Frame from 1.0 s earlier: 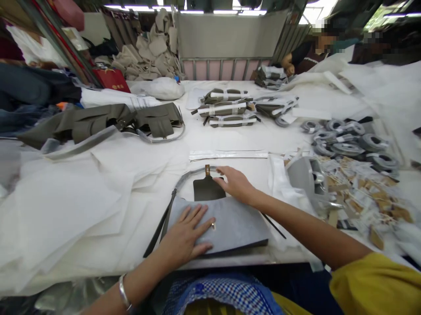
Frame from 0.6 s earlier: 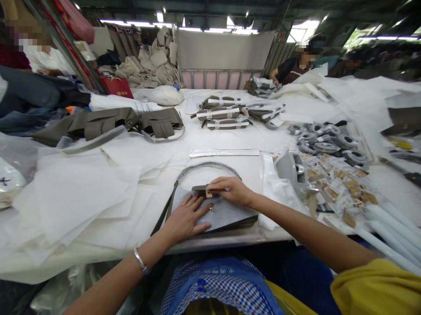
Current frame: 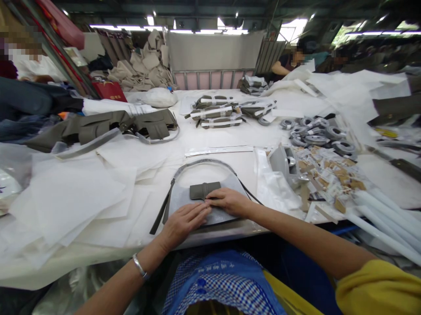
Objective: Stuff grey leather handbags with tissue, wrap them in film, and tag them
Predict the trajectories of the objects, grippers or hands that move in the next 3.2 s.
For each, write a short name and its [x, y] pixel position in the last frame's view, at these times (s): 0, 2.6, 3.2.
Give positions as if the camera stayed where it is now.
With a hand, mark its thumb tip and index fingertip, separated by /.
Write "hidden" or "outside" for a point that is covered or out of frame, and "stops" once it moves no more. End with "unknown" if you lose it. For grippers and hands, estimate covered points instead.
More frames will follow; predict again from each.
long white foam strip: hidden [292, 227] [221, 234]
left hand: [202, 221]/[209, 210] [208, 230]/[217, 212] [208, 220]/[216, 212]
right hand: [214, 205]/[204, 203] [299, 240]/[283, 222] [245, 235]/[237, 227]

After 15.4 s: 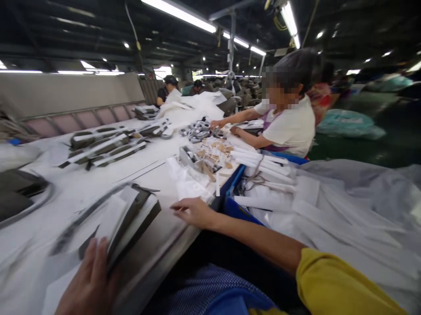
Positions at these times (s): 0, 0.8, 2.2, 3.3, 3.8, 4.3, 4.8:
grey leather handbag: [109, 232] [89, 245] [96, 244] [114, 234] [110, 235] [114, 233] [115, 232]
wide white foam pad: [99, 241] [86, 246] [96, 244] [118, 242] [120, 238] [124, 235] [124, 235]
left hand: [118, 262]/[103, 241] [107, 256]/[97, 235] [108, 261]/[110, 235] [140, 245]/[145, 221] [146, 239]/[145, 222] [148, 235]/[148, 223] [145, 238]/[147, 222]
right hand: [172, 213]/[168, 208] [178, 190]/[172, 184] unknown

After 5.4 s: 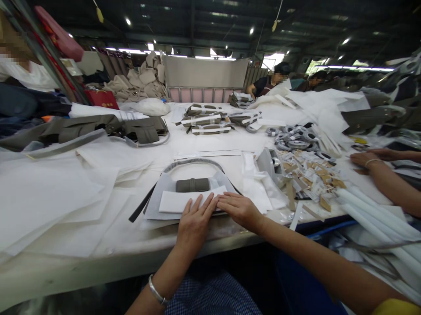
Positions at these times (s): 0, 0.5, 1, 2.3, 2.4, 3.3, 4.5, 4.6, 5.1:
right hand: [224, 208]/[214, 208] [209, 182]/[206, 181] [230, 218]/[225, 212] [226, 221]/[225, 221] [227, 220]/[223, 220] [229, 240]/[230, 244] [217, 197]/[217, 197] [217, 196]/[217, 195] [246, 172]/[244, 171]

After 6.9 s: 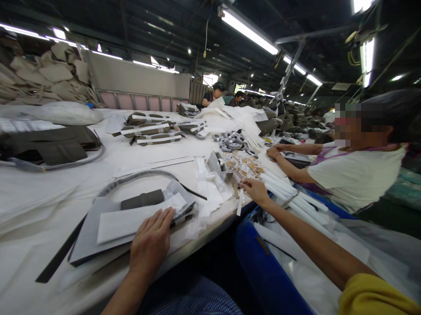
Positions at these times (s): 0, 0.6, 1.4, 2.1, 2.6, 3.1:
right hand: [241, 184]/[241, 186] [204, 212]/[210, 207] [174, 210]/[176, 204] [173, 209]/[172, 202] [168, 203]/[168, 196] [169, 208]/[156, 188]

